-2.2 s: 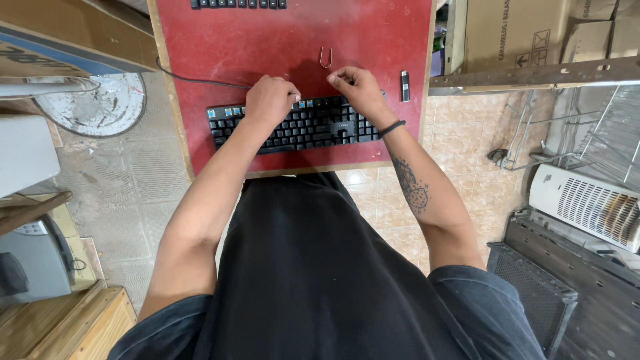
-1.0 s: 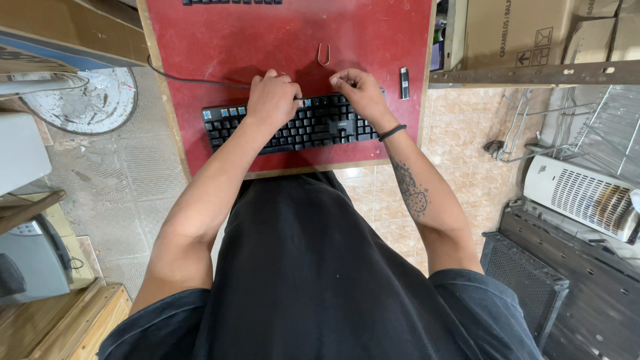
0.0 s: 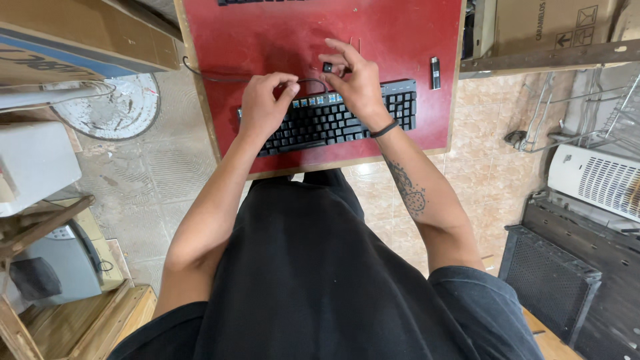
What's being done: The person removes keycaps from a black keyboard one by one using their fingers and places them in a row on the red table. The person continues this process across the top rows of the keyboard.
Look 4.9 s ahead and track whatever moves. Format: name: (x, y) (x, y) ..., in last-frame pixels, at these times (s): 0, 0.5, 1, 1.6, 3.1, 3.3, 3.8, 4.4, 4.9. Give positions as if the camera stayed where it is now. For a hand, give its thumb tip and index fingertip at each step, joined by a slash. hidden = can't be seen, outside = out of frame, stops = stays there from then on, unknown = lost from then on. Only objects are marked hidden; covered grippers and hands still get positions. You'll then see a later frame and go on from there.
black keycap: (327, 67) (324, 52) outside outside hidden hidden hidden hidden hidden
left hand: (296, 85)/(298, 80) (328, 58)/(325, 52) (277, 69)/(273, 60) (247, 121)/(229, 107) (344, 107)/(341, 86) stops
right hand: (323, 77)/(326, 42) (327, 59)/(317, 47) outside (325, 4)/outside (352, 97)/(352, 91) (349, 95)/(352, 88) (350, 100)/(355, 88) (351, 99)/(351, 93) (354, 90)/(356, 93)

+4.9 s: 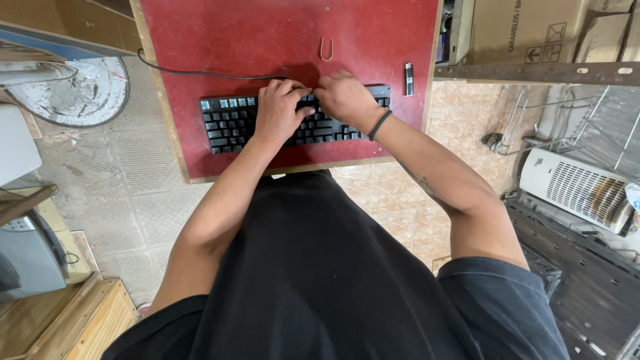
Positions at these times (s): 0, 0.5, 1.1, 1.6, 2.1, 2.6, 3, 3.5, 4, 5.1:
black keycap: hidden (320, 95) (319, 97) (323, 93) (326, 79) (327, 83) (328, 86) (324, 85) (319, 89) hidden
left hand: (312, 109)/(309, 91) (313, 110)/(312, 91) (313, 109)/(310, 94) (313, 108)/(310, 93) (320, 109)/(312, 85) (318, 89)/(319, 78) (322, 85)/(323, 74) (324, 75)/(322, 72) (321, 78)/(313, 76) (324, 98)/(310, 86)
right hand: (322, 93)/(325, 97) (323, 104)/(326, 96) (322, 102)/(322, 93) (319, 102)/(320, 89) (328, 89)/(320, 81) (317, 95)/(316, 77) (318, 85)/(323, 75) (314, 88)/(320, 79) (314, 96)/(320, 84) (318, 96)/(344, 120)

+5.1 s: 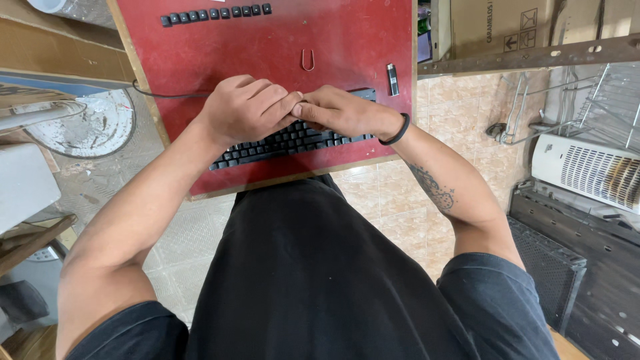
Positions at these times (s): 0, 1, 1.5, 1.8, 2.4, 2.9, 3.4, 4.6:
black keycap: hidden (303, 51) (279, 32) (279, 32) (282, 23) (279, 18) (275, 12) (270, 7)
blue keyboard switch: hidden (264, 89) (258, 88) (260, 85) (260, 86) (259, 85) (259, 85) (284, 94)
left hand: (298, 109)/(285, 99) (267, 92)/(268, 79) (260, 89)/(263, 79) (262, 87)/(264, 78) (262, 89)/(264, 78) (262, 88)/(263, 78) (261, 88)/(262, 77) (285, 97)/(284, 87)
right hand: (294, 108)/(322, 127) (293, 62)/(296, 47) (286, 51)/(307, 26) (287, 45)/(274, 14) (283, 37)/(278, 23) (283, 31)/(279, 17) (282, 19)/(278, 10) (286, 102)/(281, 85)

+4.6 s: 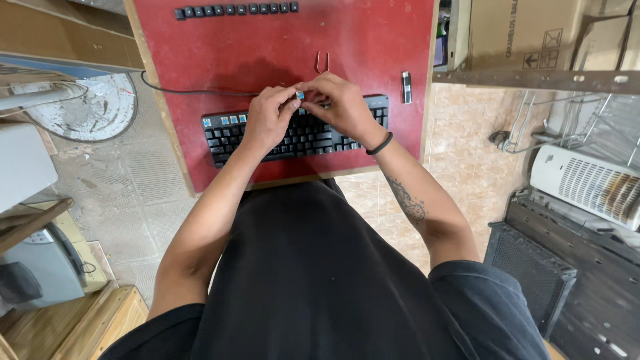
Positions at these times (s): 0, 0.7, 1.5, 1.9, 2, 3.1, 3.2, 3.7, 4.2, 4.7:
blue keyboard switch: (300, 96) (321, 115) hidden hidden hidden hidden hidden hidden hidden hidden
left hand: (301, 99)/(300, 89) (299, 125)/(301, 105) (297, 127)/(300, 108) (297, 127)/(299, 108) (297, 127)/(299, 108) (312, 117)/(312, 101) (316, 113)/(318, 102) (319, 111)/(312, 105) stops
right hand: (302, 105)/(299, 88) (324, 114)/(325, 110) (319, 113)/(320, 111) (319, 113)/(324, 112) (320, 111)/(328, 116) (349, 102)/(344, 96) (344, 106)/(339, 99) (333, 115)/(324, 101) (327, 118)/(327, 104) (325, 111)/(328, 103)

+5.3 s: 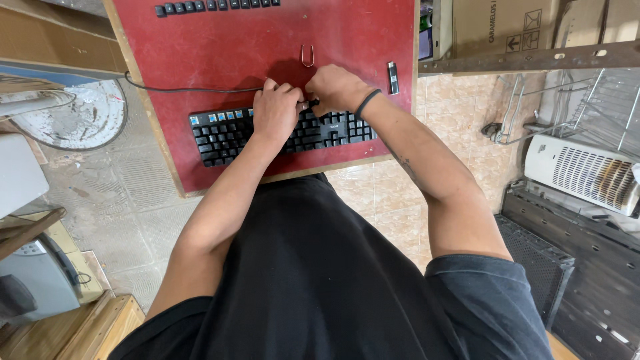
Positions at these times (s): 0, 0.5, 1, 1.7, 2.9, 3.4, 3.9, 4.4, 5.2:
black keycap: (314, 102) (315, 103) (319, 102) (323, 100) (290, 2) stops
left hand: (311, 100)/(299, 101) (309, 102)/(301, 98) (307, 102)/(299, 100) (309, 101)/(301, 99) (254, 114)/(252, 109) (258, 109)/(254, 102) (301, 116)/(299, 103) (305, 116)/(302, 100) (305, 113)/(299, 98)
right hand: (314, 109)/(314, 98) (321, 109)/(315, 98) (319, 102)/(317, 100) (322, 106)/(317, 98) (293, 6)/outside (291, 7)/outside (331, 68)/(328, 61) (329, 113)/(324, 97) (325, 106)/(322, 95)

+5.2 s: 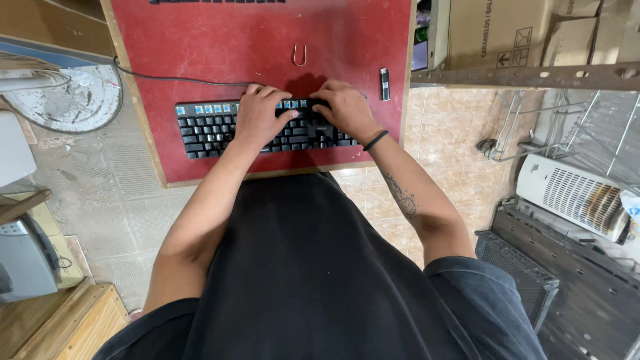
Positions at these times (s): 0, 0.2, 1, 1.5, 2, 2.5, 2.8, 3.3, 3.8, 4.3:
black keycap: (314, 102) (314, 101) (318, 105) (320, 109) (318, 114) (320, 115) (323, 114) (351, 100) hidden hidden
blue keyboard switch: hidden hidden (315, 111) (316, 115) (312, 118) (313, 117) (317, 118) (309, 105) (311, 99) (311, 92)
left hand: (294, 111)/(289, 96) (294, 111)/(290, 97) (315, 115)/(313, 93) (320, 117)/(312, 107) (311, 118)/(307, 114) (319, 119)/(310, 114) (321, 115)/(316, 113) (311, 106)/(314, 101) (317, 104)/(308, 95) (315, 98)/(314, 86)
right hand: (314, 105)/(311, 93) (314, 105)/(310, 97) (320, 108)/(320, 92) (326, 115)/(319, 99) (330, 115)/(317, 103) (318, 124)/(318, 107) (320, 121)/(321, 104) (340, 109)/(347, 90) (336, 97)/(321, 93) (313, 95)/(314, 95)

